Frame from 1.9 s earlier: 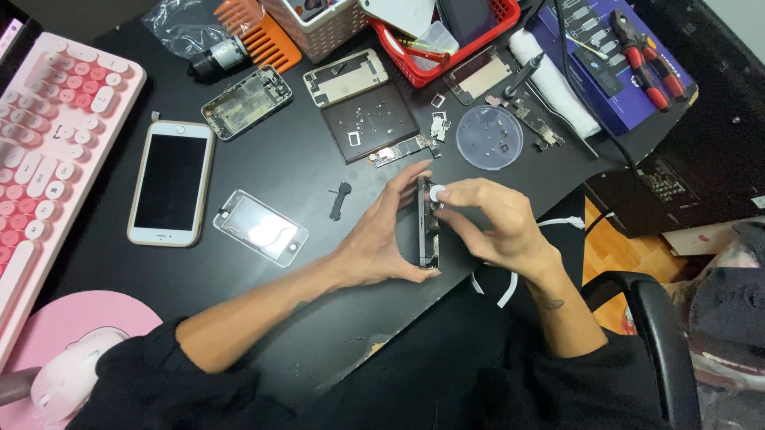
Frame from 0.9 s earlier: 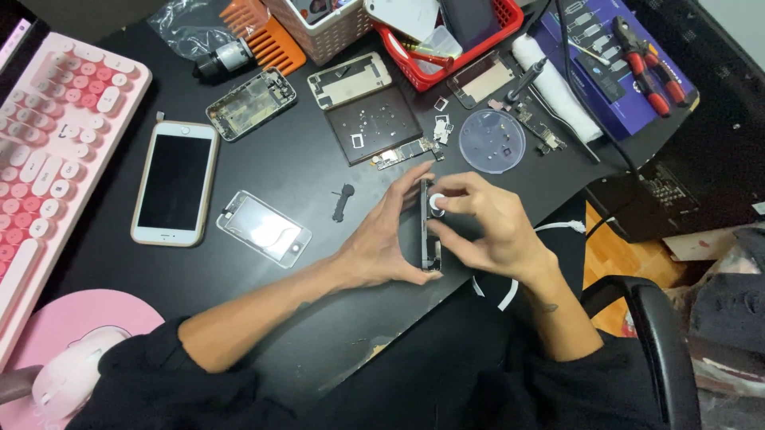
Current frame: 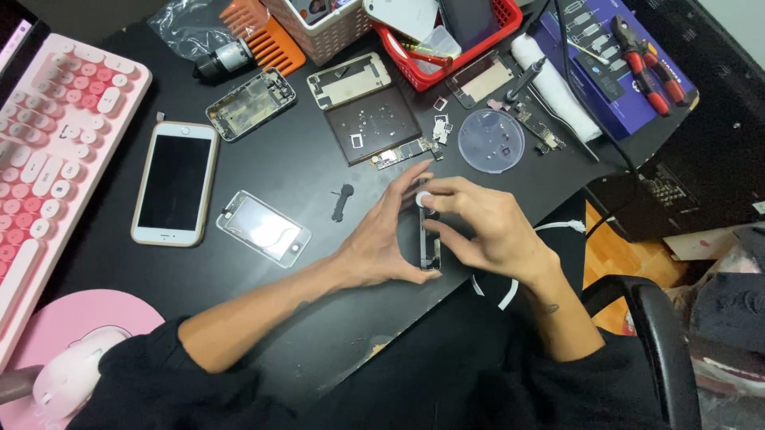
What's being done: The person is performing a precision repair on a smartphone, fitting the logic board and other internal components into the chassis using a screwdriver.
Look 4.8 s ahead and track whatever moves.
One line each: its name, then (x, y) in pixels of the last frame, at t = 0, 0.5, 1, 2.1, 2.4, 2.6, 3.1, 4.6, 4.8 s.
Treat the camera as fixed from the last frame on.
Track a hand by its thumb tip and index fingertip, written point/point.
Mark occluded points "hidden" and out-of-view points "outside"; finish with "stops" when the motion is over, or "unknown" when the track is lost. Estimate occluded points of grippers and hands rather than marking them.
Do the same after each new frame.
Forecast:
gray precision screwdriver: (426, 203) (424, 204) (422, 206) (541, 145) (539, 145) (538, 146) (544, 144) (498, 186) (498, 186)
left hand: (442, 279)/(426, 160) (442, 280)/(426, 159) (442, 280)/(429, 160) (439, 279)/(431, 167) (439, 279)/(431, 168) (440, 279)/(431, 168) (439, 279)/(433, 170) (444, 207)/(444, 203) (446, 205)/(444, 200)
right hand: (430, 217)/(425, 202) (433, 217)/(429, 209) (435, 216)/(423, 204) (536, 142)/(561, 131) (533, 143)/(558, 132) (533, 142)/(557, 131) (537, 142)/(562, 131) (495, 181)/(510, 177) (497, 181)/(512, 178)

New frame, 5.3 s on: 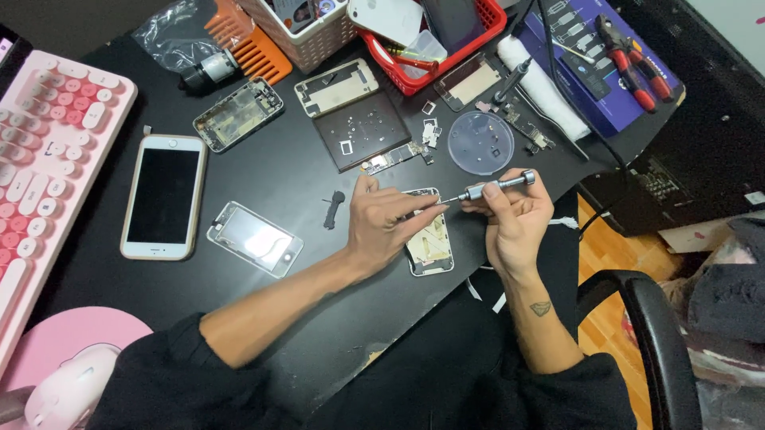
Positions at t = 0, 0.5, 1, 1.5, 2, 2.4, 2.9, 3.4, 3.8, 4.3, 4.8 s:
right hand: (488, 184)/(502, 181) (489, 183)/(504, 181) (486, 185)/(501, 183) (487, 186)/(505, 185) (492, 185)/(510, 184) (491, 184)/(509, 182) (490, 185)/(508, 181) (490, 185)/(509, 181) (488, 186)/(507, 179) (485, 191)/(505, 182) (477, 198)/(502, 181)

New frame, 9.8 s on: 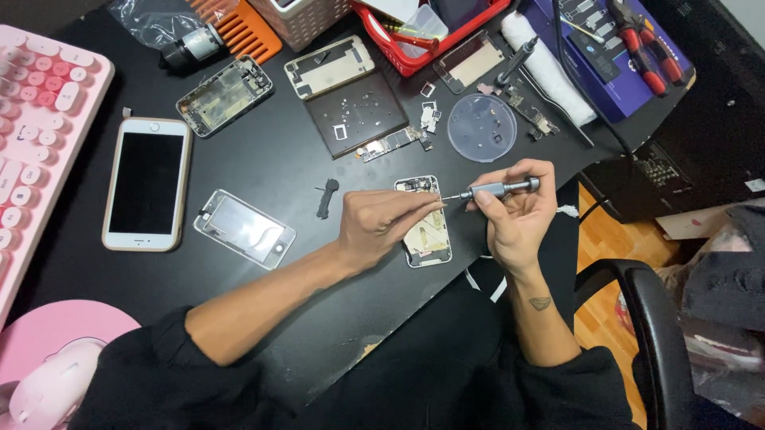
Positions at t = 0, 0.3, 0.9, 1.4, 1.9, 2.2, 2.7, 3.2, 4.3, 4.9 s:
open smartphone chassis: (423, 221) (423, 221) (423, 221) (424, 212) (426, 206) (427, 212) (432, 213) (438, 200) (437, 197) (444, 198)
gray precision screwdriver: (490, 190) (491, 189) (508, 181) (510, 167) (477, 186) (478, 194) (509, 183) (520, 167) stops
left hand: (431, 204)/(440, 199) (439, 212)/(436, 193) (415, 294)/(417, 178) (427, 263)/(422, 171) (438, 256)/(429, 158) (438, 258)/(430, 157) (440, 264)/(433, 148) (445, 249)/(435, 131) (445, 248)/(424, 132) (446, 249)/(442, 138)
right hand: (477, 188)/(514, 172) (484, 185)/(520, 172) (494, 180)/(554, 149) (505, 173)/(551, 148) (487, 184)/(492, 139) (486, 195)/(489, 145) (512, 183)/(543, 143) (508, 157)/(561, 139) (514, 157)/(569, 112) (507, 165)/(583, 129)

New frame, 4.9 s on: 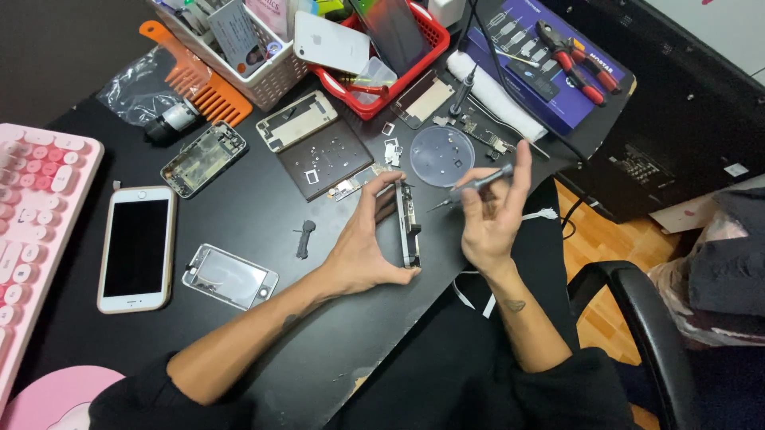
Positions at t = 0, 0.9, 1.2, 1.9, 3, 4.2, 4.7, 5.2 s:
gray precision screwdriver: (472, 188) (441, 207) (434, 211) (432, 213) (410, 215) (406, 207) stops
right hand: (464, 186)/(524, 146) (426, 216)/(458, 187) (420, 217)/(445, 192) (420, 219)/(442, 196) (410, 221)/(404, 212) (404, 214)/(405, 210) stops

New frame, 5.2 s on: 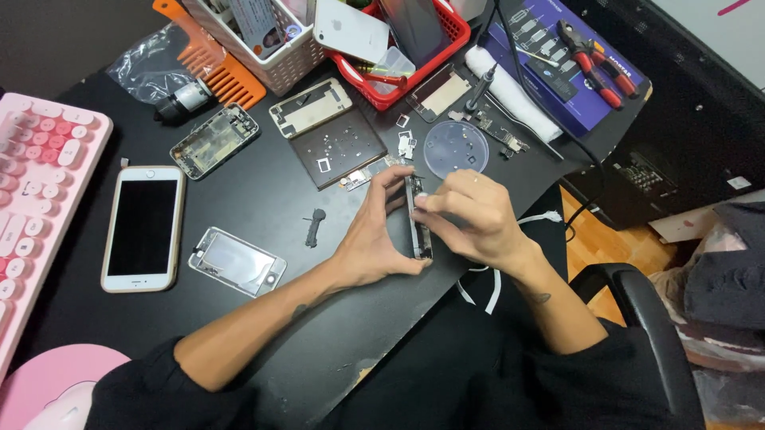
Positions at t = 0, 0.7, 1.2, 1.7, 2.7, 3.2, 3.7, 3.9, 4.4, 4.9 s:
gray precision screwdriver: (421, 202) (417, 201) (414, 202) (413, 202) (415, 201) (530, 143) (498, 146) (496, 146) (497, 149) (459, 186)
left hand: (431, 261)/(410, 167) (429, 263)/(410, 169) (429, 262)/(410, 169) (429, 262)/(409, 167) (429, 264)/(412, 171) (435, 268)/(417, 182) (434, 272)/(416, 190) (435, 272)/(415, 190) (432, 243)/(417, 200) (423, 221)/(418, 210)
right hand: (417, 210)/(417, 204) (420, 208)/(419, 203) (419, 208)/(415, 203) (411, 209)/(414, 208) (414, 210)/(416, 206) (550, 131)/(572, 115) (522, 129)/(541, 115) (515, 131)/(535, 115) (517, 134)/(535, 119) (478, 168)/(492, 149)

